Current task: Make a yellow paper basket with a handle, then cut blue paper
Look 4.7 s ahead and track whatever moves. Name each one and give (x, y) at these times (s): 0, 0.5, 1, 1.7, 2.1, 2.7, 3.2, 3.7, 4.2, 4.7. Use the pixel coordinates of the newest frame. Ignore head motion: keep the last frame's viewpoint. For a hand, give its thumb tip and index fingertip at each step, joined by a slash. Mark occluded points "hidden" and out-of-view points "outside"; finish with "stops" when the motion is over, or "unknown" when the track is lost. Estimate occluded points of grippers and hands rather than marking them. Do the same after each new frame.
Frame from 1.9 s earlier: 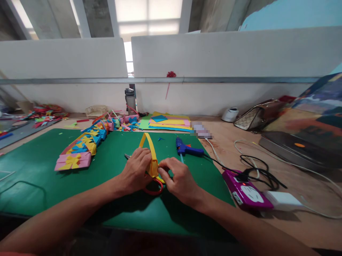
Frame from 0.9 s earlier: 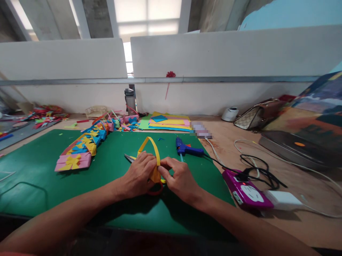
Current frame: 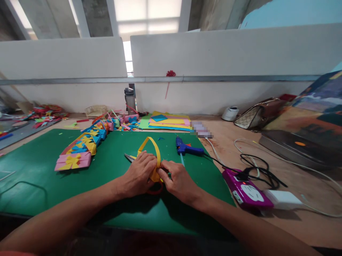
yellow paper basket with handle: (156, 172) (154, 170) (156, 168) (154, 168) (156, 167) (152, 152) (155, 147) (153, 149) (154, 150) (155, 152)
left hand: (154, 173)/(161, 166) (156, 170)/(160, 161) (162, 177)/(161, 162) (155, 169)/(160, 157) (159, 175)/(159, 155) (133, 143)/(137, 141) (138, 149)/(136, 152) (140, 153)/(135, 156) (141, 155)/(137, 157) (142, 156)/(137, 159)
right hand: (159, 168)/(160, 176) (156, 170)/(160, 177) (152, 175)/(158, 175) (159, 167)/(157, 174) (162, 164)/(162, 171) (166, 156)/(165, 160) (168, 152)/(166, 156) (169, 153)/(170, 156) (167, 157)/(169, 159) (169, 159)/(170, 164)

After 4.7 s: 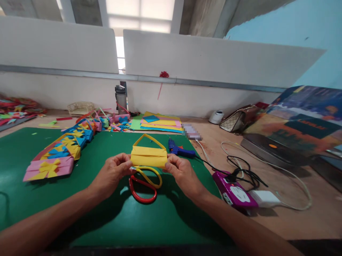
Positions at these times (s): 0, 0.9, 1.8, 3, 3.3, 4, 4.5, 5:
yellow paper basket with handle: (149, 156) (150, 155) (150, 158) (150, 159) (149, 159) (150, 158) (149, 164) (147, 178)
left hand: (135, 161)/(129, 164) (138, 165)/(140, 169) (137, 168)/(139, 170) (134, 171)/(135, 174) (131, 171)/(132, 175) (134, 166)/(135, 169) (129, 152)/(141, 157) (139, 163)/(155, 178)
right hand: (163, 163)/(165, 169) (167, 158)/(168, 163) (165, 161)/(167, 167) (166, 166)/(168, 175) (169, 167)/(169, 174) (168, 167)/(168, 175) (169, 166)/(168, 172) (166, 168)/(165, 175)

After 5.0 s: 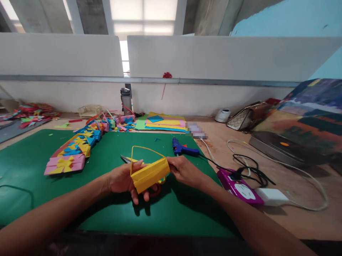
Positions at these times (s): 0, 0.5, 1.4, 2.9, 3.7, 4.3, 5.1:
yellow paper basket with handle: (151, 174) (148, 174) (145, 173) (150, 169) (150, 183) (150, 180) (144, 178)
left hand: (144, 160)/(158, 174) (148, 167)/(159, 166) (149, 160)/(157, 163) (150, 178)/(154, 153) (143, 192)/(159, 174) (144, 192)/(157, 169) (140, 185)/(157, 172)
right hand: (169, 165)/(168, 172) (167, 157)/(163, 153) (149, 183)/(143, 168) (156, 173)/(151, 158) (156, 183)/(151, 171) (156, 183)/(153, 167) (156, 178)/(159, 152)

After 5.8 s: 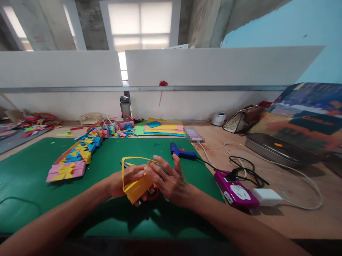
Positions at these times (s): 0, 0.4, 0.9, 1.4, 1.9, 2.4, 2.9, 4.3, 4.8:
yellow paper basket with handle: (138, 187) (141, 188) (144, 174) (141, 160) (131, 147) (137, 139) (137, 139) (120, 137) (120, 137)
left hand: (146, 172)/(155, 173) (146, 174)/(153, 177) (145, 165)/(153, 167) (144, 152)/(154, 164) (138, 144)/(142, 146) (137, 145)/(139, 138) (135, 142)/(142, 138) (155, 148)/(157, 147) (154, 149)/(155, 149)
right hand: (155, 178)/(145, 171) (154, 179)/(145, 172) (163, 163)/(161, 150) (185, 155)/(181, 149) (186, 153)/(179, 147) (189, 155)/(180, 150) (191, 161)/(182, 156) (150, 127)/(150, 125) (152, 123)/(152, 121)

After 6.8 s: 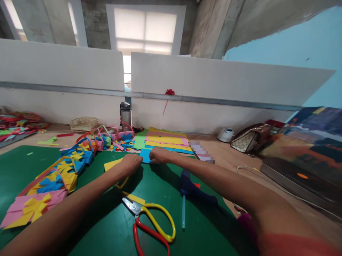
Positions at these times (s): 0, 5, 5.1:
right hand: (153, 161)/(152, 162) (154, 159)/(154, 155) (157, 154)/(157, 150)

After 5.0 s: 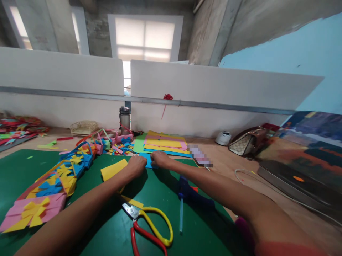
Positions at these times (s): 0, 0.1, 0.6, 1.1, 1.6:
right hand: (152, 162)/(152, 158) (156, 157)/(156, 153) (163, 150)/(163, 146) (161, 155)/(162, 152) (164, 150)/(164, 148)

